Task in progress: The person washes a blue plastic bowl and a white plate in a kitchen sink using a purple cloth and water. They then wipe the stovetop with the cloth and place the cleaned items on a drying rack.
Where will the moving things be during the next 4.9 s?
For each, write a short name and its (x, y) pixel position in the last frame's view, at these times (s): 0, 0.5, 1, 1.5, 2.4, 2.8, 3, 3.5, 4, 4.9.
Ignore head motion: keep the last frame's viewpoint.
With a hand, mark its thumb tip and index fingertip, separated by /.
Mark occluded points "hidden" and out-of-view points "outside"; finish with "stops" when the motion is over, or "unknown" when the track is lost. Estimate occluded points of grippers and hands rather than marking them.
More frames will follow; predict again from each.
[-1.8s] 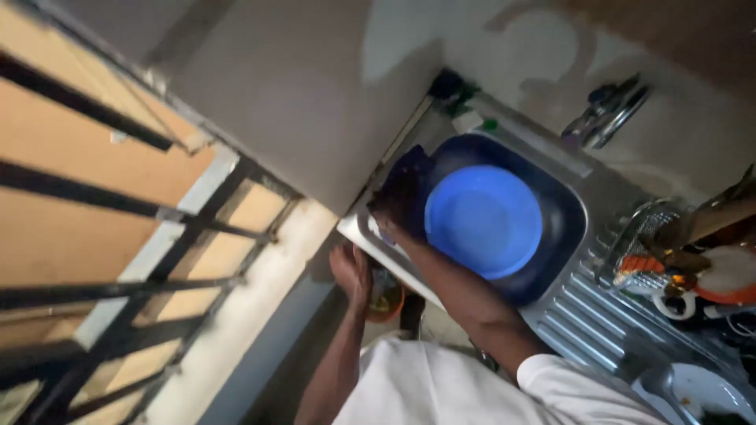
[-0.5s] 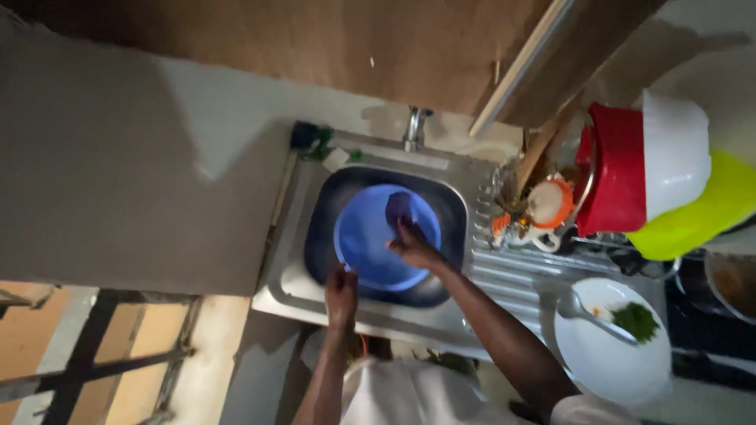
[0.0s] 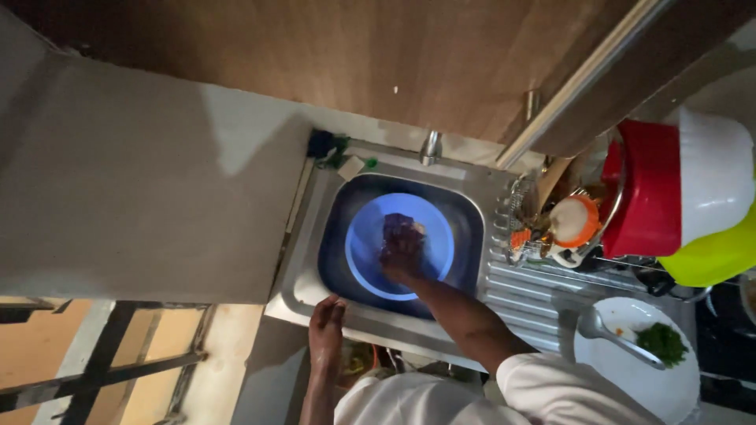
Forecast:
purple cloth: (402, 233) (399, 252) (406, 257) (409, 249) (397, 241) (400, 230) (407, 230) (403, 232) (400, 234) (396, 213)
left hand: (342, 301)/(339, 293) (407, 258)/(405, 231) (407, 262)/(402, 253) (419, 225)/(420, 240) (397, 188)/(427, 226) (399, 212)/(409, 202) (418, 216)/(428, 208) (414, 225)/(411, 229) (407, 241)/(394, 238) (385, 187)/(381, 194)
right hand: (377, 253)/(389, 230) (405, 262)/(403, 240) (404, 242)/(401, 243) (408, 253)/(412, 260) (400, 240)/(409, 255) (406, 235)/(405, 243) (401, 240)/(411, 248) (397, 265)/(403, 262) (400, 256)/(403, 245) (440, 223)/(440, 216)

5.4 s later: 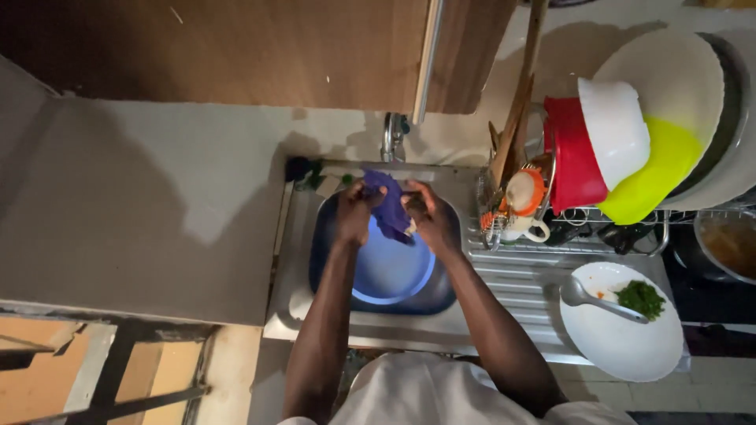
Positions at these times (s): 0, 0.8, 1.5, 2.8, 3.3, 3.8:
purple cloth: (389, 204) (410, 186) (398, 137) (388, 142) stops
blue plastic bowl: (384, 253) (384, 253) (384, 253) (360, 218) (361, 219) (371, 220)
left hand: (389, 188)/(381, 184) (411, 183)/(407, 166) (388, 149)/(384, 132) (340, 218)/(336, 224) (344, 217)/(336, 223) (357, 220)/(351, 217)
right hand: (405, 201)/(409, 188) (417, 203)/(417, 196) (409, 132)/(407, 134) (357, 262)/(362, 249) (389, 262)/(383, 259) (388, 246)/(389, 251)

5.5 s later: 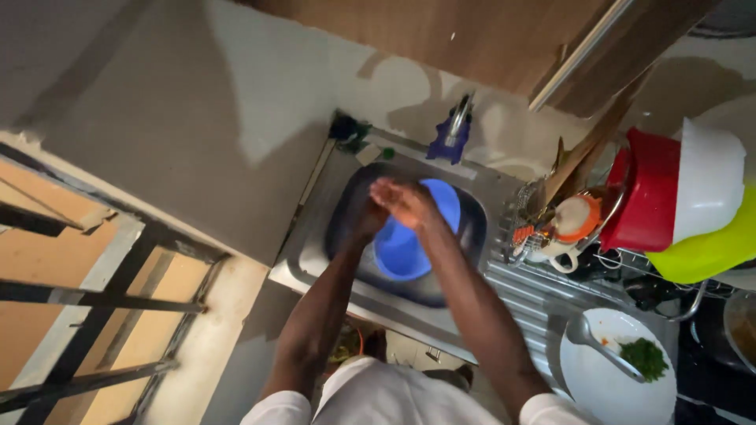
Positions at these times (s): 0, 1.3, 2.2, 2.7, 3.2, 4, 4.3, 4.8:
blue plastic bowl: (417, 230) (409, 208) (365, 202) (366, 196) (372, 193) (361, 189) (364, 187) (370, 191)
left hand: (393, 196)/(391, 203) (373, 204)/(360, 198) (327, 213)/(323, 203) (323, 202)/(324, 191) (328, 191)/(330, 185) (317, 196)/(316, 183) (318, 197)/(319, 185) (324, 195)/(325, 186)
right hand: (387, 182)/(383, 180) (452, 242)/(454, 239) (374, 261)/(365, 258) (431, 265)/(429, 272) (406, 262)/(405, 262) (403, 257)/(406, 241) (409, 251)/(412, 237) (407, 268)/(408, 263)

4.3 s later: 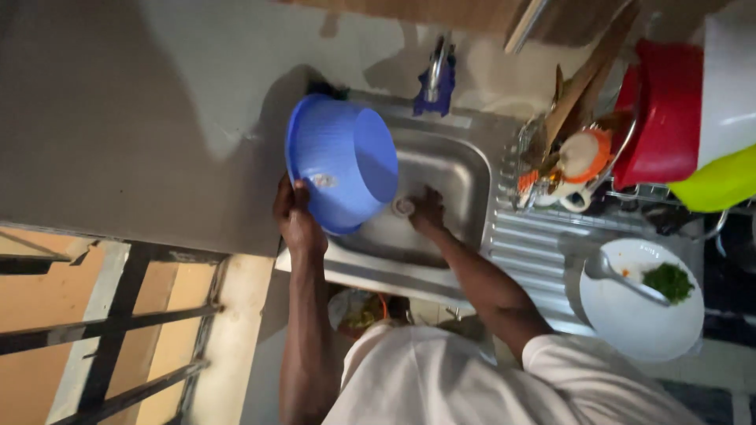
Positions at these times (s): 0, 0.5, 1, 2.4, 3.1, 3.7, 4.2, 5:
blue plastic bowl: (341, 164) (349, 167) (365, 169) (395, 187) (387, 183) (383, 191) (395, 200) (407, 206)
left hand: (298, 183)/(296, 170) (304, 179)/(304, 168) (333, 181)/(338, 186) (378, 189)/(380, 193) (346, 202)/(339, 200) (378, 200)/(374, 203) (419, 236)/(409, 234) (423, 245)/(423, 232)
right hand: (412, 213)/(413, 198) (413, 230)/(413, 225) (426, 192)/(426, 190) (437, 174)/(429, 182) (468, 196)/(458, 202) (472, 203)/(469, 208) (455, 200)/(431, 206) (442, 211)/(451, 200)

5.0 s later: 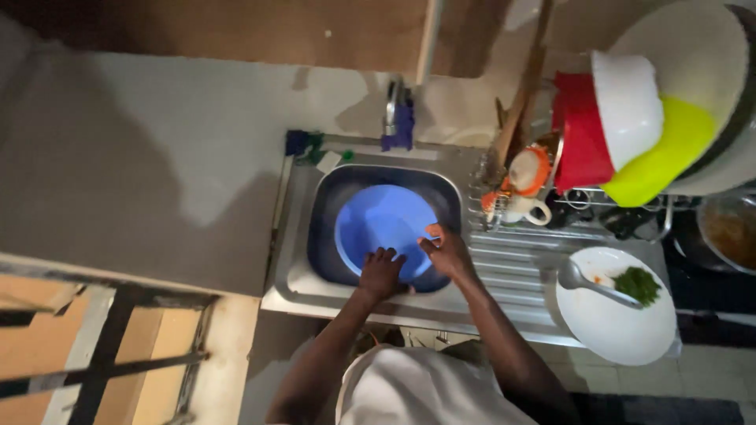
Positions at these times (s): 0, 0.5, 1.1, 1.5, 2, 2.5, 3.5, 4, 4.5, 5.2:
white plate: (615, 305) (615, 305) (615, 305) (615, 305) (615, 305) (591, 301) (641, 306) (712, 305) outside outside
metal spoon: (597, 287) (597, 287) (597, 287) (597, 287) (597, 287) (597, 287) (611, 275) (704, 291) outside outside
chopped green herbs: (637, 284) (637, 284) (637, 284) (637, 284) (637, 284) (628, 284) (693, 294) outside outside outside
left hand: (403, 271)/(403, 258) (368, 234)/(368, 216) (374, 228)/(371, 222) (419, 265)/(415, 254) (560, 314)/(554, 316) (557, 318)/(536, 313) (599, 305)/(589, 293) (671, 307)/(659, 297) (747, 299)/(712, 287) (755, 309)/(721, 299)
right hand: (419, 237)/(427, 226) (400, 228)/(397, 218) (414, 241)/(410, 231) (474, 293)/(473, 286) (631, 322)/(634, 313) (654, 331)/(649, 327) (634, 295)/(649, 297) outside/(747, 310) outside outside

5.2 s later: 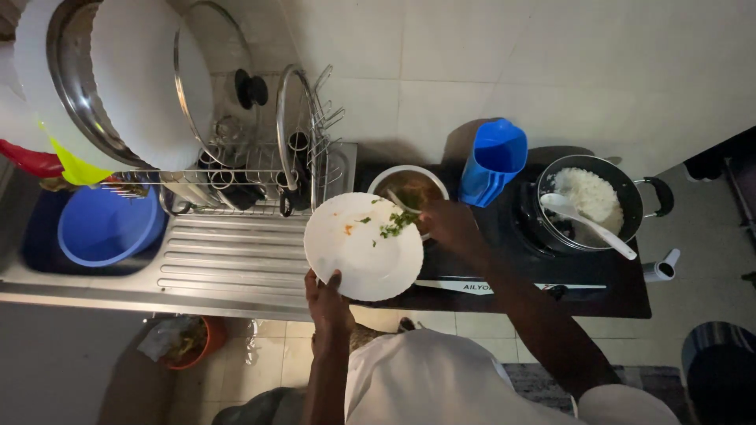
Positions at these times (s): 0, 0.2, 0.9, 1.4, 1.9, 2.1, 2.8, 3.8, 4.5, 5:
white plate: (364, 247) (361, 246) (363, 244) (366, 248) (368, 248) (367, 250) (363, 250) (270, 279) (277, 273) (278, 268)
metal spoon: (405, 205) (413, 202) (387, 230) (408, 215) (403, 215) (391, 216) (421, 202) (421, 213) (428, 198) (422, 188)
chopped green herbs: (403, 216) (402, 212) (413, 203) (413, 203) (413, 203) (413, 203) (413, 203) (402, 219) (397, 211) (389, 212)
left hand: (337, 271)/(323, 264) (334, 272)/(319, 265) (337, 270)/(320, 262) (341, 268)/(325, 261) (343, 271)/(327, 262) (342, 274)/(327, 265) (336, 279)/(321, 271) (254, 317)/(242, 308) (263, 307)/(252, 304) (265, 303)/(263, 305)
right hand: (419, 217)/(420, 220) (426, 218)/(424, 214) (411, 239)/(410, 239) (422, 233)/(416, 228) (411, 227)/(412, 229) (406, 228)/(410, 230) (429, 222)/(428, 219) (426, 221)/(428, 225) (438, 204)/(436, 197) (438, 208)/(427, 196)

